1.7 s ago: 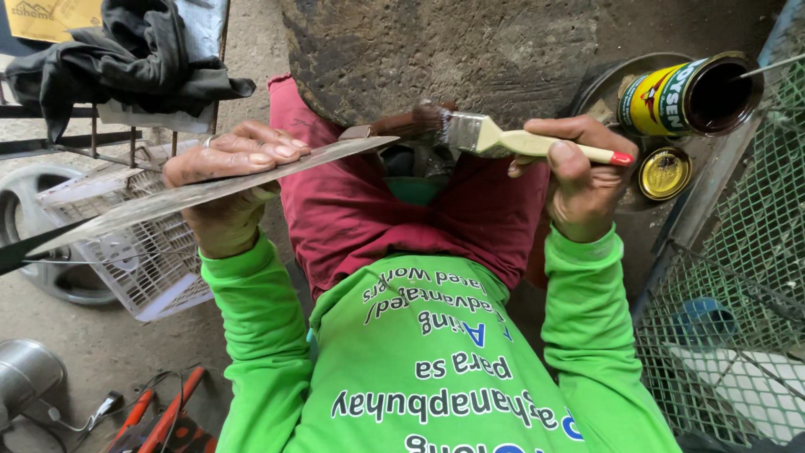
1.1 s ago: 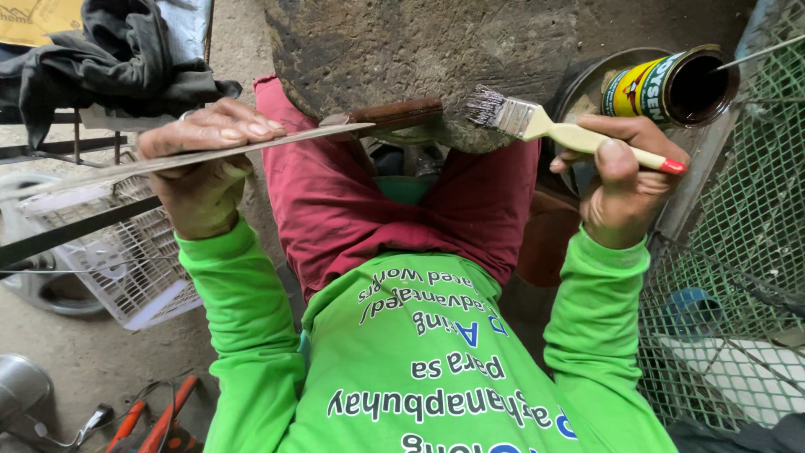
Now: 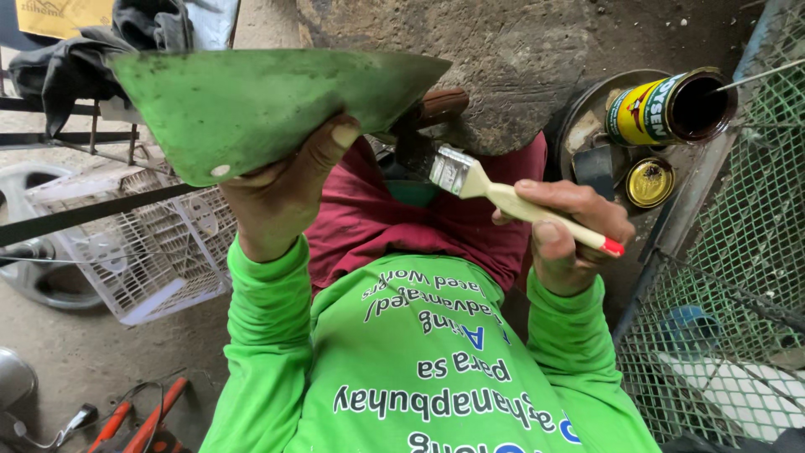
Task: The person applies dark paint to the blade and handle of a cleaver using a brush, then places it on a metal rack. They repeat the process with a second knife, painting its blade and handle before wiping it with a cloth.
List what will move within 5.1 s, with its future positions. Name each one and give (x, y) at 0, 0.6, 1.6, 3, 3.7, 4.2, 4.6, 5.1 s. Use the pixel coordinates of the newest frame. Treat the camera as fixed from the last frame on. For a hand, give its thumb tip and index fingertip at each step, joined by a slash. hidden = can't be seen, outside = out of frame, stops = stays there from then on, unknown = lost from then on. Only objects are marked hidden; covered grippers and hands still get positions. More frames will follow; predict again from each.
steel cleaver with wooden handle: (289, 107) (285, 113) (293, 119) (311, 187) (318, 161) (278, 94) (268, 100) (292, 106)
paintbrush with red-tipped cream handle: (506, 198) (532, 186) (530, 163) (565, 189) (567, 160) (555, 149) (537, 140) (522, 143)
left hand: (346, 128)/(322, 109) (342, 131)/(320, 113) (334, 147)/(308, 118) (226, 174)/(285, 130) (202, 85)/(372, 92) (235, 29)/(287, 68) (219, 33)/(286, 60) (281, 4)/(320, 56)
right hand: (549, 221)/(533, 185) (588, 217)/(566, 178) (585, 188)/(561, 160) (624, 210)/(592, 188) (642, 178)/(601, 156) (630, 171)/(592, 143) (619, 164)/(579, 134) (599, 168)/(566, 142)

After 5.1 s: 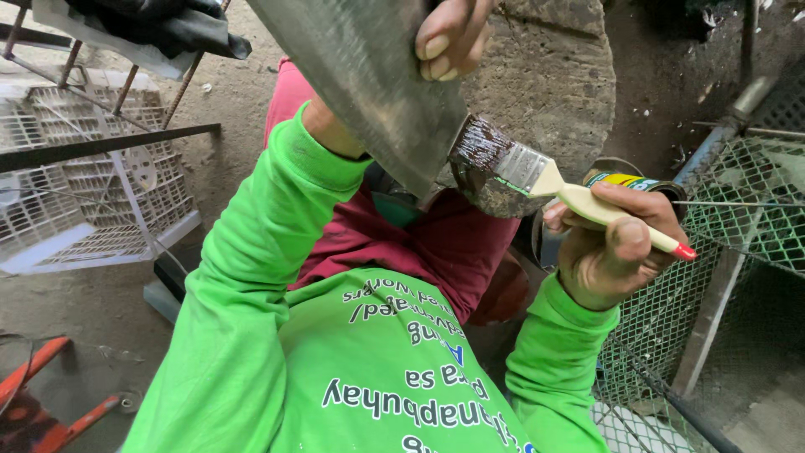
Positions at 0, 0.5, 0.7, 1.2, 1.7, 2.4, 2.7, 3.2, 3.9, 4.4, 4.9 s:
steel cleaver with wooden handle: (384, 88) (385, 89) (376, 88) (372, 94) (381, 97) (349, 87) (353, 78) (357, 73) (375, 63) (398, 66) (418, 68)
paintbrush with red-tipped cream handle: (566, 191) (567, 201) (579, 208) (576, 198) (588, 196) (541, 183) (540, 195) (529, 181) (528, 176) (514, 193) (507, 203)
left hand: outside/(427, 52) outside/(425, 60) outside/(425, 55) outside/(421, 67) (448, 2)/(443, 75) (295, 2)/(343, 34) outside/(318, 14) outside/(311, 1) outside/(335, 6) unknown
right hand: (638, 232)/(599, 201) (639, 241)/(605, 209) (647, 249)/(612, 216) (650, 239)/(614, 205) (652, 232)/(619, 203) (598, 211)/(575, 183) (582, 214)/(563, 196) (577, 232)/(564, 190) (568, 215)/(557, 180) (557, 230)/(545, 196) (553, 242)/(538, 206)

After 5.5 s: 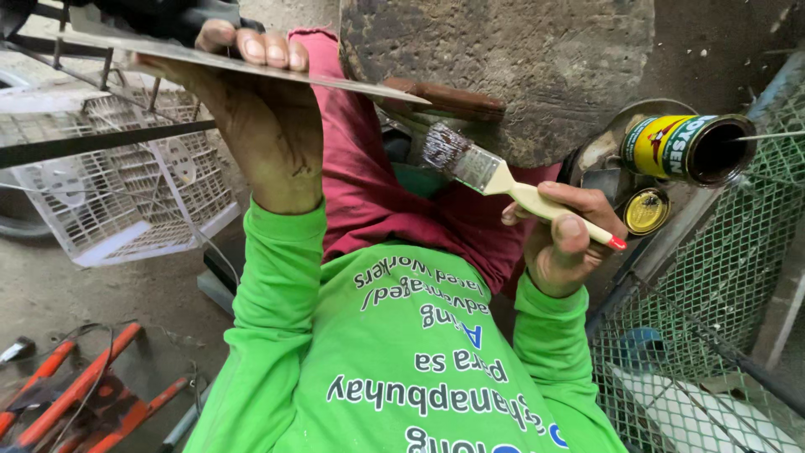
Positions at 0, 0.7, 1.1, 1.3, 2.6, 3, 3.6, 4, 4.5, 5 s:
steel cleaver with wooden handle: (302, 78) (295, 82) (277, 71) (281, 66) (322, 16) (458, 14) (549, 19) outside (520, 34) outside
paintbrush with red-tipped cream handle: (518, 191) (538, 167) (538, 148) (554, 156) (596, 170) (615, 193) (595, 241) (583, 266) (556, 319) (721, 54)
left hand: (158, 71)/(231, 43) (167, 71)/(229, 58) (143, 65)/(223, 50) (143, 65)/(224, 50) (199, 25)/outside (411, 11)/outside outside outside (386, 10)/(407, 11) outside
right hand: (572, 220)/(549, 189) (594, 196)/(573, 163) (584, 165)/(564, 143) (595, 172)/(576, 148) (640, 201)/(619, 171) (664, 227)/(644, 195) (642, 275)/(614, 241) (631, 308)/(594, 258) (552, 306)/(536, 288) (551, 20)/outside

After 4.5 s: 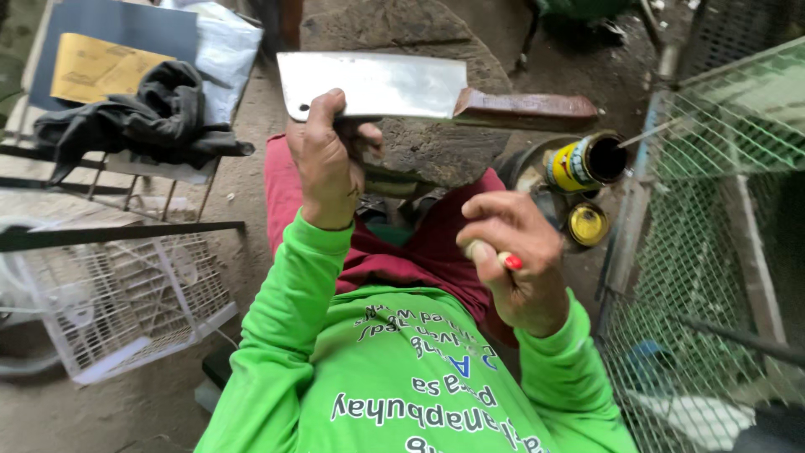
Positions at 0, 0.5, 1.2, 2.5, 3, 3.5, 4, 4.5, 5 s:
steel cleaver with wooden handle: (415, 88) (418, 35) (432, 23) (445, 129) (454, 125) (450, 150) (438, 171) (412, 168) (400, 166)
paintbrush with red-tipped cream handle: (484, 252) (534, 73) (541, 46) (468, 100) (443, 107) (687, 177) (667, 188) (657, 189) (637, 177)
left hand: (330, 89)/(344, 89) (373, 31)/(369, 30) outside/(390, 2) (373, 166)/(368, 150) (392, 199)/(379, 193) (397, 211)/(385, 220) (381, 226)/(370, 224) (377, 227)/(370, 228) (382, 223)/(380, 222)
right hand: (477, 242)/(464, 234) (434, 79)/(455, 53) (459, 54)/(467, 49) (420, 138)/(437, 132) (414, 162)/(424, 144) (597, 153)/(598, 119) (714, 192)/(686, 185) (676, 187)/(668, 182) (652, 178)/(643, 173)

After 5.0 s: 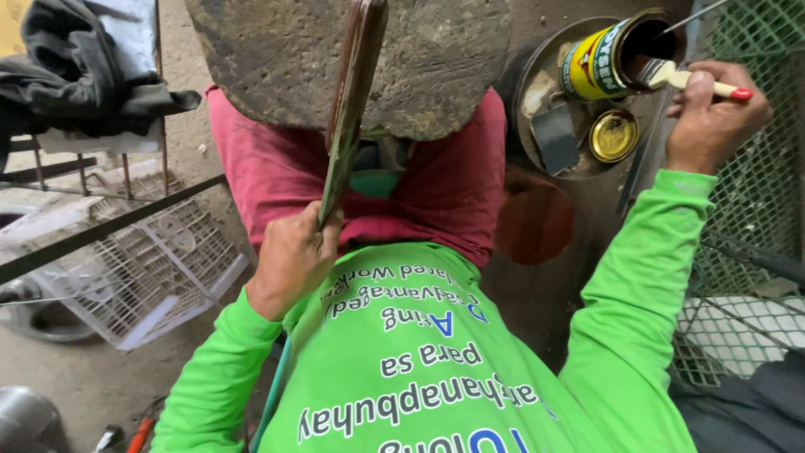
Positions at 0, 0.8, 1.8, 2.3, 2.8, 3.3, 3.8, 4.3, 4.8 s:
steel cleaver with wooden handle: (343, 138) (337, 108) (336, 104) (336, 106) (333, 109) (331, 112) (351, 117) (346, 114) (345, 115)
paintbrush with red-tipped cream handle: (682, 79) (676, 80) (713, 79) (700, 119) (692, 98) (636, 126) (682, 129) (632, 126) (442, 95)
left hand: (335, 218)/(333, 216) (334, 196)/(324, 188) (329, 197)/(314, 185) (327, 197)/(310, 188) (325, 195)/(308, 189) (322, 195)/(306, 188) (325, 202)/(318, 191) stops
right hand: (704, 80)/(692, 72) (699, 71)/(692, 70) (752, 79)/(735, 76) (747, 124)/(728, 118) (696, 106)/(699, 94) (630, 149)/(637, 121) (675, 163)/(674, 133) (673, 150)/(672, 121) (481, 93)/(479, 57)

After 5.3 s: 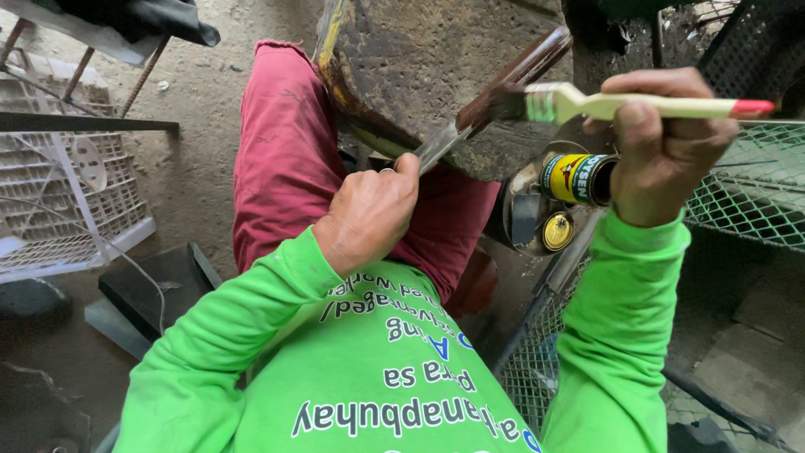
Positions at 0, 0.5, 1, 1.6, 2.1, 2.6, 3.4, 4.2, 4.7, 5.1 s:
steel cleaver with wooden handle: (457, 130) (456, 127) (457, 127) (457, 127) (457, 127) (459, 132) (438, 161) (422, 171) (430, 163) (445, 144)
paintbrush with red-tipped cream handle: (601, 107) (517, 146) (569, 151) (570, 131) (579, 101) (667, 39) (710, 31) (614, 79) (732, 89) (680, 136)
right hand: (636, 96)/(621, 88) (509, 174)/(523, 149) (596, 145)/(588, 134) (604, 104)/(591, 106) (602, 86)/(593, 88) (709, 15)/(681, 19) outside/(729, 11) (676, 42)/(632, 62) (789, 76)/(745, 78) (677, 164)/(699, 134)

